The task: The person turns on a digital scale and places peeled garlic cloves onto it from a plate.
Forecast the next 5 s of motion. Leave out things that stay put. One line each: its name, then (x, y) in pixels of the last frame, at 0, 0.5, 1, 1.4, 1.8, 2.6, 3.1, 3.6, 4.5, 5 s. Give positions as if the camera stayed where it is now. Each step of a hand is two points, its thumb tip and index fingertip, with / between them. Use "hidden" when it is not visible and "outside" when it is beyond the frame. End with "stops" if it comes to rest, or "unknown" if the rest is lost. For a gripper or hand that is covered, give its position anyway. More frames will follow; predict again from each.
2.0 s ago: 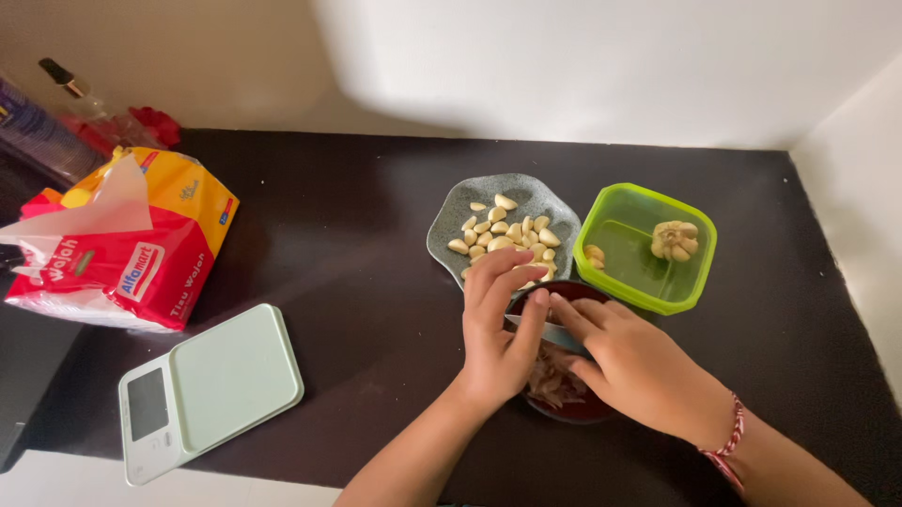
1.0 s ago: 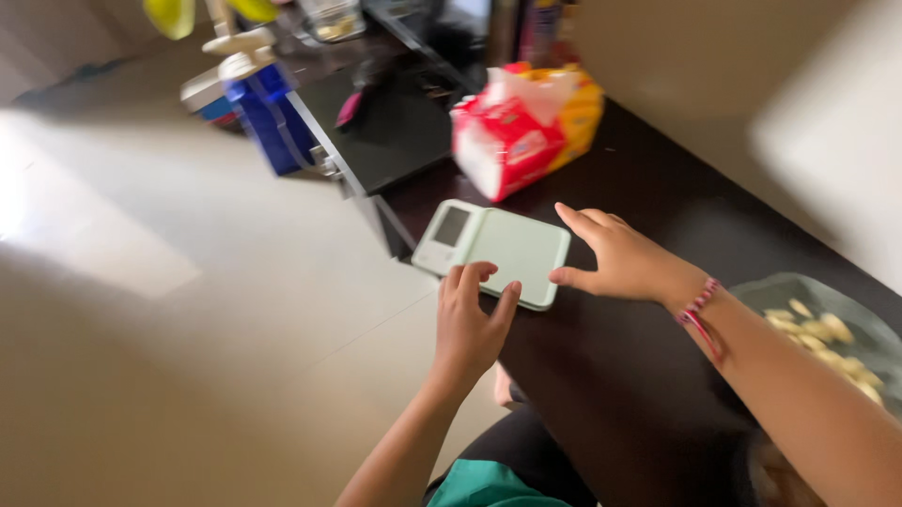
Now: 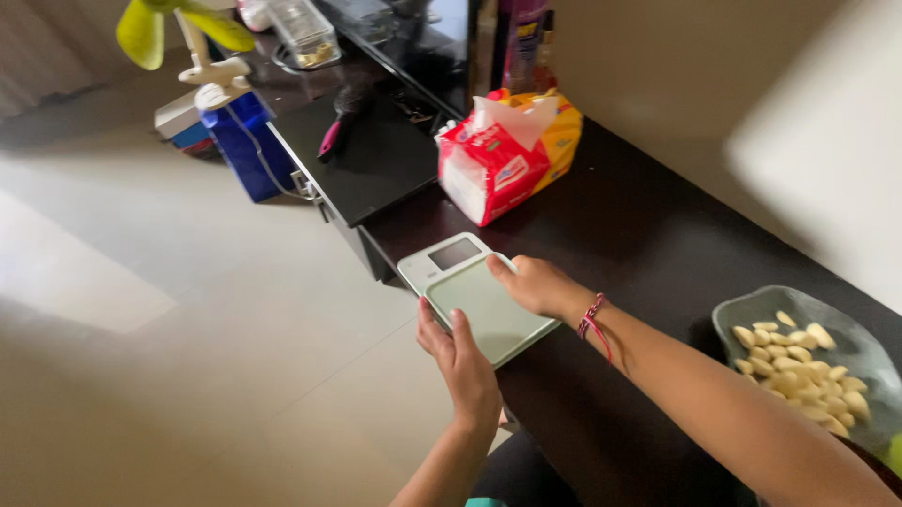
mint green digital kitchen scale: (476, 300) (531, 281) (584, 304) (615, 333) (604, 330) (595, 334) (587, 336) (556, 295) (592, 317) (594, 398)
red bowl of garlic skins: (548, 381) (548, 381) (548, 381) (551, 395) (551, 388) (547, 391) (544, 391) (518, 357) (327, 430) (327, 430)
teal-handled knife: (730, 418) (730, 418) (730, 418) (684, 421) (650, 423) (643, 430) (637, 432) (500, 407) (295, 371) (295, 371)
left hand: (450, 316)/(423, 300) (466, 310)/(451, 273) (505, 324)/(498, 275) (533, 354)/(512, 357) (499, 353)/(501, 317) (489, 350)/(515, 305) (484, 350)/(512, 302) (453, 318)/(473, 280) (491, 287)/(530, 288) (507, 307)/(546, 327)
right hand: (486, 258)/(514, 285) (597, 228)/(542, 252) (655, 273)/(606, 278) (681, 304)/(628, 292) (659, 319)/(621, 293) (649, 332)/(609, 294) (636, 332)/(608, 292) (583, 278)/(576, 261) (657, 267)/(621, 263) (645, 275)/(581, 304)

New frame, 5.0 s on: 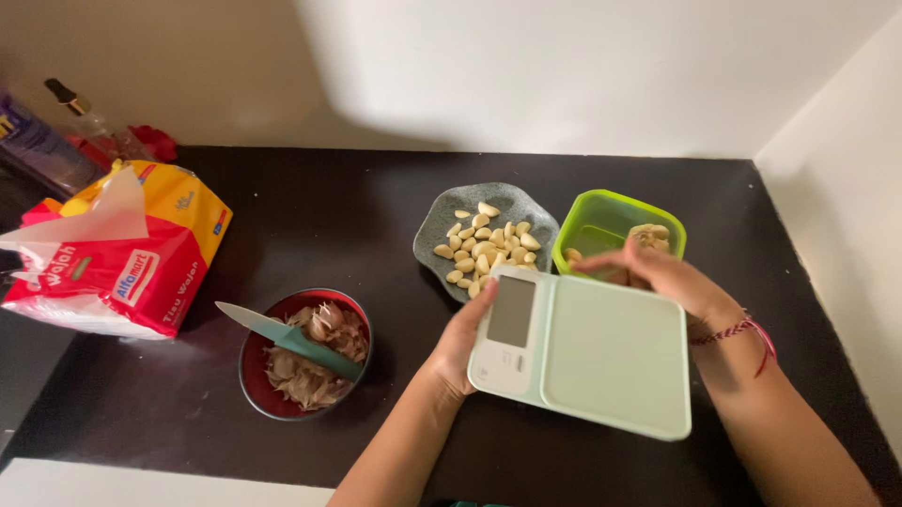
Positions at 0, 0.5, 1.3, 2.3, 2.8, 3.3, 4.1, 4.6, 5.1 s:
mint green digital kitchen scale: (581, 349) (547, 262) (523, 294) (536, 311) (530, 304) (531, 306) (534, 308) (549, 294) (545, 297)
left hand: (499, 276)/(538, 296) (474, 300)/(474, 262) (442, 264)/(487, 251) (460, 271)/(507, 257) (460, 276)/(488, 242) (461, 283)/(487, 249) (477, 279)/(494, 251) (492, 251)/(519, 240) (492, 258)/(510, 239)
right hand: (634, 239)/(572, 273) (651, 255)/(598, 239) (579, 376)/(564, 268) (602, 325)/(597, 259) (590, 371)/(583, 257) (589, 384)/(584, 262) (584, 363)/(594, 262) (589, 332)/(609, 249) (586, 335)/(608, 252)

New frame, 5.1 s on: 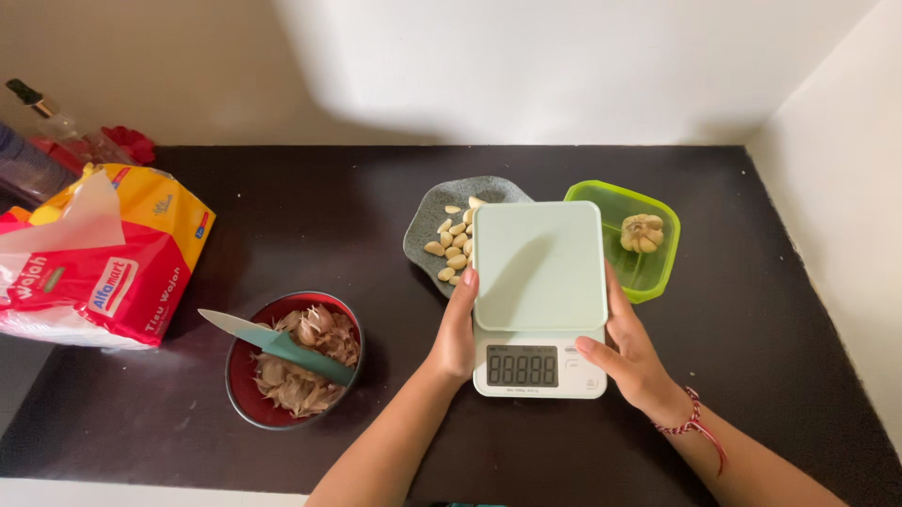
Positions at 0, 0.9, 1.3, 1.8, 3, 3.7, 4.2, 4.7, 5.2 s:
mint green digital kitchen scale: (540, 299) (537, 306) (535, 304) (529, 296) (527, 296) (527, 296) (532, 308) (555, 312) (564, 342)
green plastic container with garlic bulb: (620, 239) (620, 239) (620, 239) (620, 239) (620, 239) (620, 239) (620, 239) (631, 215) (637, 205)
left hand: (485, 261)/(504, 239) (478, 271)/(494, 245) (479, 270)/(496, 244) (456, 260)/(499, 253) (462, 260)/(501, 250) (468, 260)/(500, 250) (484, 273)/(490, 253) (501, 284)/(492, 249) (515, 301)/(514, 270)
right hand: (583, 336)/(604, 251) (583, 321)/(587, 258) (576, 347)/(584, 254) (576, 384)/(591, 256) (591, 384)/(594, 255) (575, 329)/(586, 248) (597, 298)/(581, 276) (605, 279)/(591, 270) (614, 277)/(603, 250)

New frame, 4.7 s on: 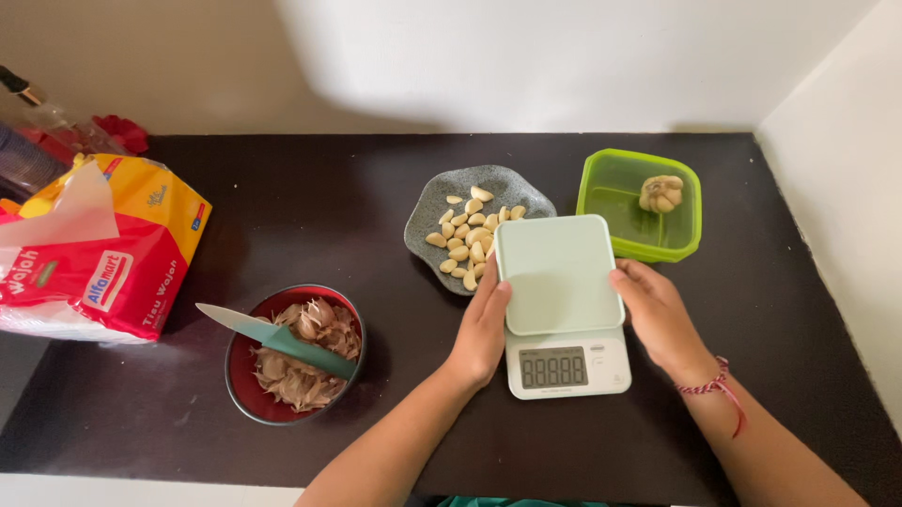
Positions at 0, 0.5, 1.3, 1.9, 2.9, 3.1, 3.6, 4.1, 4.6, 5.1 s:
mint green digital kitchen scale: (561, 306) (570, 335) (550, 326) (561, 351) (572, 343) (564, 336) stops
gray plate of peeled garlic: (479, 230) (479, 230) (474, 211) (476, 210) (476, 210) (473, 204) stops
left hand: (507, 278)/(496, 242) (521, 295)/(519, 262) (490, 268)/(490, 242) (512, 289)/(516, 263) (504, 281)/(506, 258) (499, 274)/(502, 253) (496, 276)/(497, 259) stops
right hand: (611, 272)/(598, 262) (621, 270)/(609, 242) (605, 271)/(598, 236) (607, 291)/(589, 257) (611, 284)/(599, 259) (608, 279)/(597, 255) (609, 281)/(598, 256) (605, 282)/(595, 261) (613, 283)/(596, 264) (615, 292)/(593, 264)

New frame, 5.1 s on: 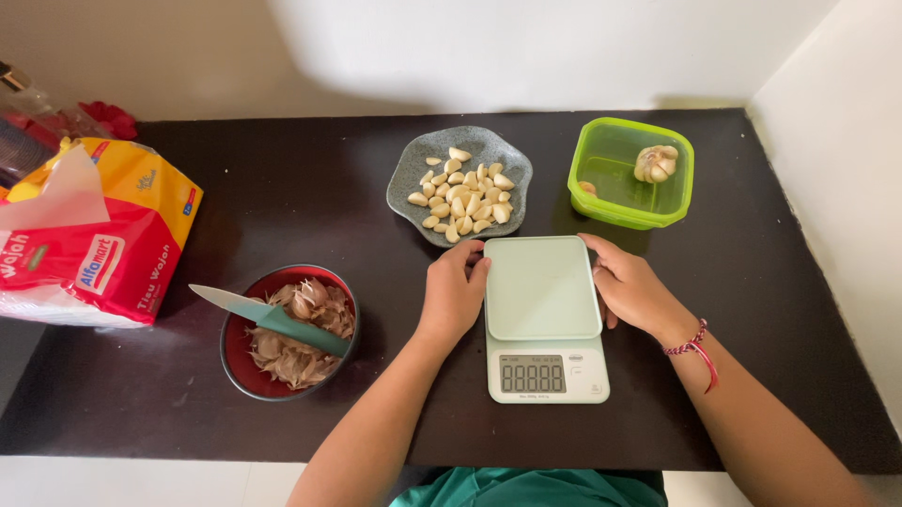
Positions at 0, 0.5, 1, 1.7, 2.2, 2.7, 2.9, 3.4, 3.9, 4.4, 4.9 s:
right hand: (602, 270)/(581, 244) (604, 287)/(589, 234) (591, 312)/(578, 241) (583, 367)/(550, 272) (572, 375)/(552, 272) (577, 366)/(554, 271) (580, 368)/(553, 272) (582, 367)/(550, 274) (585, 375)/(551, 273) (593, 395)/(551, 275) (574, 384)/(552, 272)

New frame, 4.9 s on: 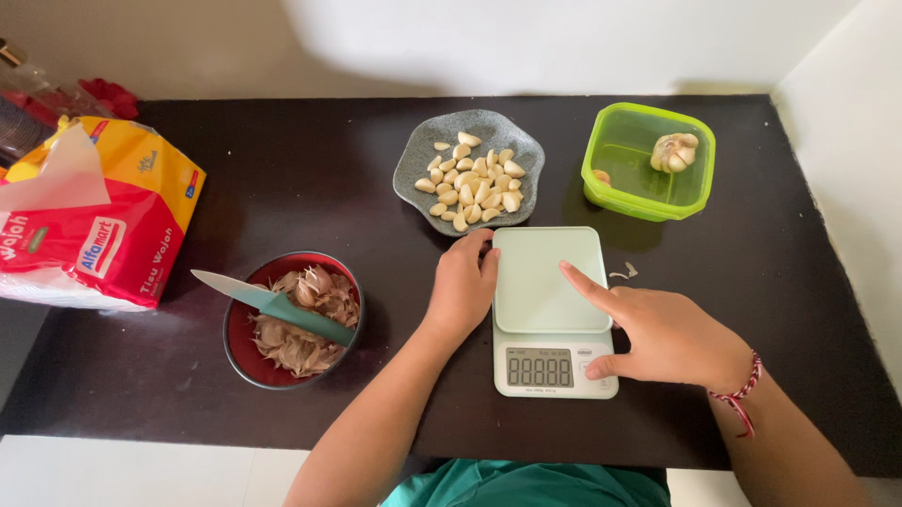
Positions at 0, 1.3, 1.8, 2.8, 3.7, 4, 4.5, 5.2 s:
handful of peeled garlic cloves: hidden hidden hidden (497, 196) (487, 191) (491, 180) (539, 204) (557, 266)
left hand: (493, 249)/(489, 233) (497, 259)/(494, 256) (502, 258)/(492, 267) (484, 239)/(471, 225) (481, 227)/(473, 218) (488, 231)/(479, 222) (502, 246)/(496, 236) (525, 262)/(523, 256)
right hand: (584, 378)/(565, 263) (603, 297)/(584, 241) (596, 313)/(578, 241) (513, 211)/(500, 191) (483, 208)/(479, 201) (484, 188)/(476, 177) (523, 221)/(521, 196) (545, 273)/(538, 261)

